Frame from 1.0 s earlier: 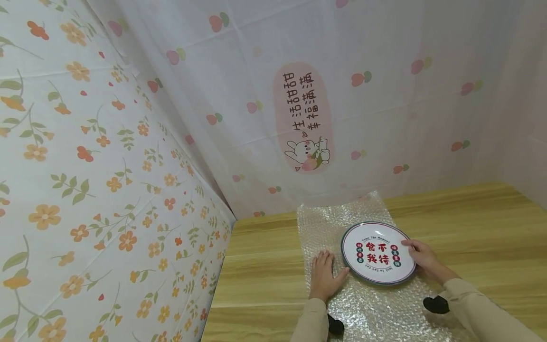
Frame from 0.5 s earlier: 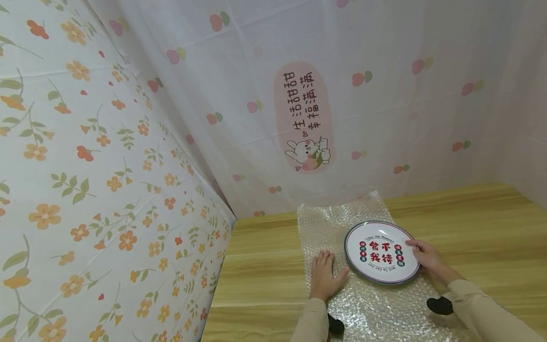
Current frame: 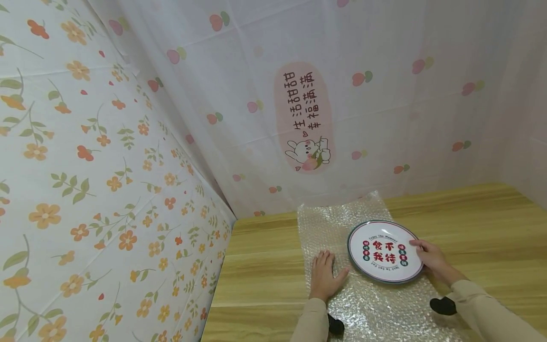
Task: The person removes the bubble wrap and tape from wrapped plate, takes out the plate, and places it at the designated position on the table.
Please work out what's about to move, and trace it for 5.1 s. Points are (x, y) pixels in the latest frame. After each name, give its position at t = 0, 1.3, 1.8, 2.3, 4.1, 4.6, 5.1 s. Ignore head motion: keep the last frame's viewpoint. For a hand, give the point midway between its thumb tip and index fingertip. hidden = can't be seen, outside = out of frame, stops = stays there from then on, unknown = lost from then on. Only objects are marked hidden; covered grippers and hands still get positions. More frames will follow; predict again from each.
white plate with red Chinese characters: (385, 252) (400, 248) (406, 246) (415, 246) (434, 248) (444, 248) (450, 249)
right hand: (420, 247) (436, 245) (444, 244) (453, 246) (479, 254) (489, 257) (497, 259)

